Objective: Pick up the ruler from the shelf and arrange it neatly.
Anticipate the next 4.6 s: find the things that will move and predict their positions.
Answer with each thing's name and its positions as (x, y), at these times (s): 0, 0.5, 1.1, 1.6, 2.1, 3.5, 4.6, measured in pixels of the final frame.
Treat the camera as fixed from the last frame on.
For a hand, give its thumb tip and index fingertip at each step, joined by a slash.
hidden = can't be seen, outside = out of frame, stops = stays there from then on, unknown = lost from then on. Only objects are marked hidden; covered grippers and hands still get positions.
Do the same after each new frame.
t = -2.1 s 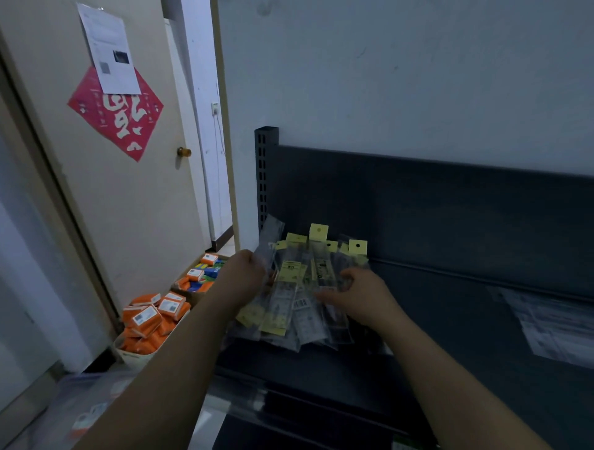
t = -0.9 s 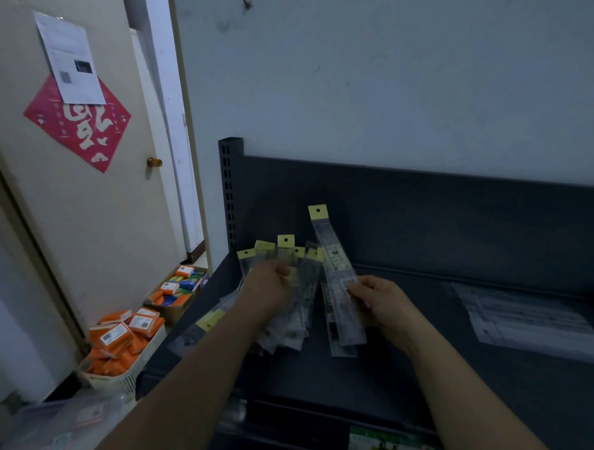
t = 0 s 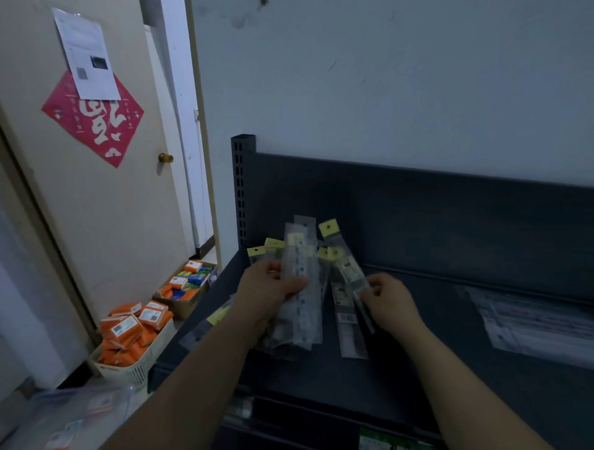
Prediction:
bunch of clear rulers: (300, 283) (301, 293) (296, 267) (281, 264) (310, 306) (253, 299) (227, 287)
yellow-tagged ruler: (350, 274) (360, 310) hidden hidden hidden hidden hidden
left hand: (309, 282)/(296, 274) (295, 294)/(305, 292) (276, 262)/(279, 256) (263, 251)/(277, 256) (315, 295)/(313, 291) (257, 283)/(256, 288) (234, 281)/(234, 273)
right hand: (360, 288)/(362, 283) (340, 260)/(333, 268) (344, 282)/(340, 288) (332, 291)/(330, 293) (317, 281)/(319, 283) (306, 285)/(315, 288) (293, 294)/(282, 281)

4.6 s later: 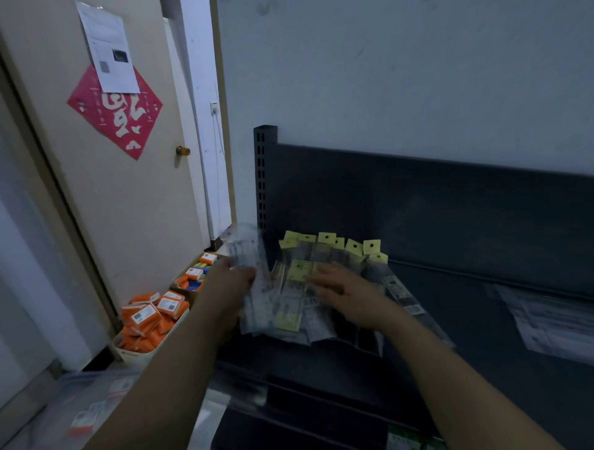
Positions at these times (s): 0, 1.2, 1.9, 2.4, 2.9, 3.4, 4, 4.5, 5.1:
bunch of clear rulers: (251, 278) (242, 300) (242, 287) (255, 275) (234, 279) (228, 283) (228, 268) (232, 271) (261, 283)
yellow-tagged ruler: hidden (343, 307) (354, 315) stops
left hand: (257, 273)/(257, 264) (238, 293)/(239, 281) (242, 276)/(248, 272) (284, 283)/(252, 260) (254, 282)/(244, 268) (250, 287)/(244, 276) (249, 282)/(235, 269) (259, 274)/(244, 268) (284, 273)/(276, 264)
right hand: (316, 287)/(305, 274) (333, 281)/(323, 283) (311, 270)/(307, 274) (286, 278)/(295, 249) (285, 274)/(290, 247) (284, 287)/(278, 261) (305, 264)/(297, 267) (330, 259)/(309, 257) (321, 268)/(314, 250)

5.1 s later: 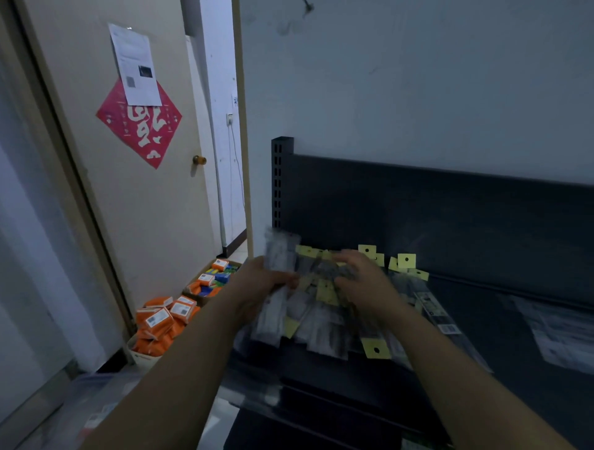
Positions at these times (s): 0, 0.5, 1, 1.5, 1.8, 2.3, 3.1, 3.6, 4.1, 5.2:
bunch of clear rulers: (276, 288) (274, 300) (274, 298) (274, 288) (318, 278) (346, 274) outside outside outside outside
clear ruler: hidden hidden hidden (366, 283) (343, 311) hidden hidden hidden hidden hidden
left hand: (299, 279)/(290, 270) (288, 290)/(292, 292) (289, 290)/(292, 289) (286, 276)/(287, 277) (324, 265)/(325, 260) (333, 254)/(337, 241) (590, 354)/outside (585, 353)/(582, 342) outside outside/(575, 355)
right hand: (335, 274)/(328, 257) (336, 300)/(352, 277) (335, 306)/(361, 287) (373, 281)/(363, 288) (336, 291)/(330, 294) (382, 305)/(372, 290) outside outside outside outside

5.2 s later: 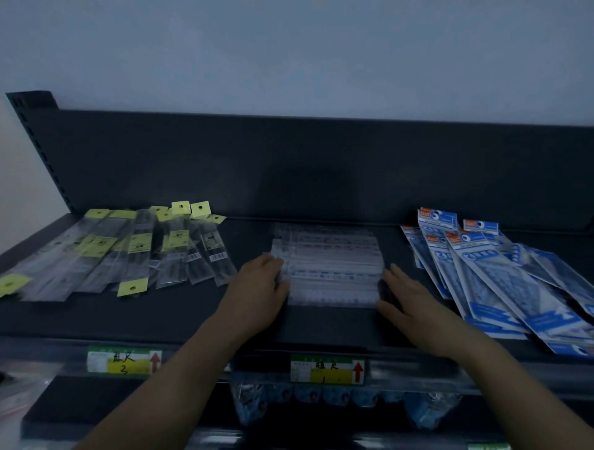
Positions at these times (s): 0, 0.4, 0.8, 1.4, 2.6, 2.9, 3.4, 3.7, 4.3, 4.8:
bunch of yellow-tagged rulers: hidden hidden (194, 244) (194, 233) (125, 230) (115, 231) (108, 226) (91, 228) (103, 236) (107, 237)
pair of yellow-tagged rulers: hidden hidden hidden hidden hidden (142, 221) (142, 221) (158, 239) (210, 255) (163, 230)
left hand: (288, 276)/(284, 257) (276, 266)/(273, 247) (157, 237)/(158, 233) (134, 237)/(138, 240) (126, 225)/(139, 227) (125, 227)/(131, 222) (128, 224)/(138, 223) (105, 222)/(118, 221) (118, 230)/(128, 230) (126, 229)/(136, 229)
right hand: (374, 301)/(380, 263) (361, 284)/(374, 248) (243, 246)/(257, 225) (209, 239)/(212, 246) (142, 237)/(138, 244) (133, 245)/(134, 240) (121, 243)/(119, 238) (165, 249)/(165, 238) (208, 258)/(221, 249) (171, 230)/(167, 235)

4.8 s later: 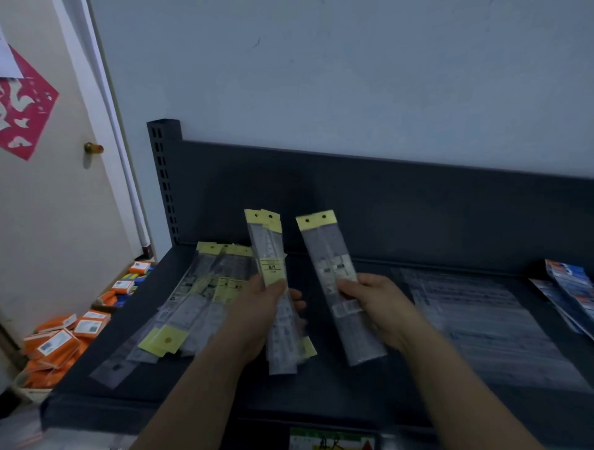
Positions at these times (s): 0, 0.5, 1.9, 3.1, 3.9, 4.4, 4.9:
bunch of yellow-tagged rulers: (274, 289) (267, 294) (226, 328) (244, 287) (464, 369) (443, 370) (314, 328)
yellow-tagged ruler: (303, 334) hidden (268, 321) hidden hidden hidden hidden
clear ruler: hidden hidden hidden (328, 301) (524, 377) (519, 390) (554, 411)
yellow-tagged ruler: hidden hidden hidden hidden (311, 315) (311, 315) (292, 300)
left hand: (285, 279)/(288, 276) (275, 287)/(280, 277) (256, 318)/(257, 316) (282, 274)/(275, 281) (475, 383)/(468, 374) (459, 354)/(440, 358) (301, 293)/(327, 309)
right hand: (335, 283)/(330, 288) (296, 281)/(283, 279) (316, 289)/(316, 276) (361, 320)/(363, 312) (563, 380)/(561, 371) (551, 364)/(552, 361) (404, 329)/(397, 320)

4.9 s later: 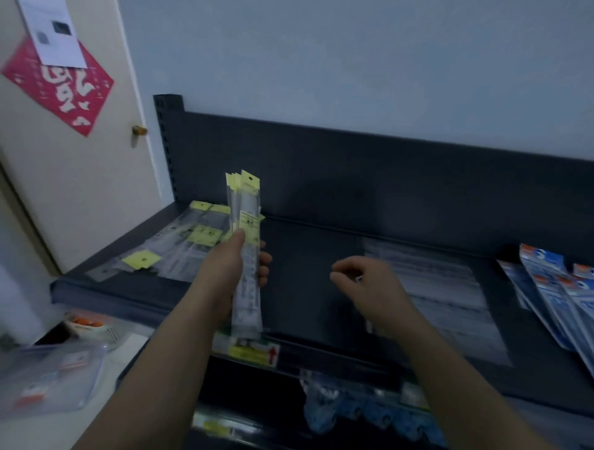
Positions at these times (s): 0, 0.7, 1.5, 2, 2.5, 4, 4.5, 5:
bunch of yellow-tagged rulers: (246, 255) (172, 226) (156, 229) (161, 230) (167, 232) (165, 230) (152, 219) (153, 215)
yellow-tagged ruler: (238, 236) (228, 225) hidden hidden hidden hidden hidden hidden
yellow-tagged ruler: hidden (196, 241) (195, 237) (213, 235) (224, 233) hidden hidden hidden
yellow-tagged ruler: hidden hidden hidden hidden hidden (207, 247) (238, 221) (226, 233)
left hand: (242, 229)/(267, 247) (173, 204)/(190, 225) (164, 226)/(172, 225) (168, 231)/(176, 231) (176, 232)/(182, 231) (172, 230)/(177, 231) (165, 219)/(170, 220) (168, 183)/(178, 210)
right hand: (331, 272)/(330, 266) (247, 238)/(251, 247) (200, 237)/(216, 243) (215, 235)/(221, 238) (221, 232)/(227, 238) (205, 242)/(217, 248) (241, 222)/(237, 229) (248, 233)/(237, 230)

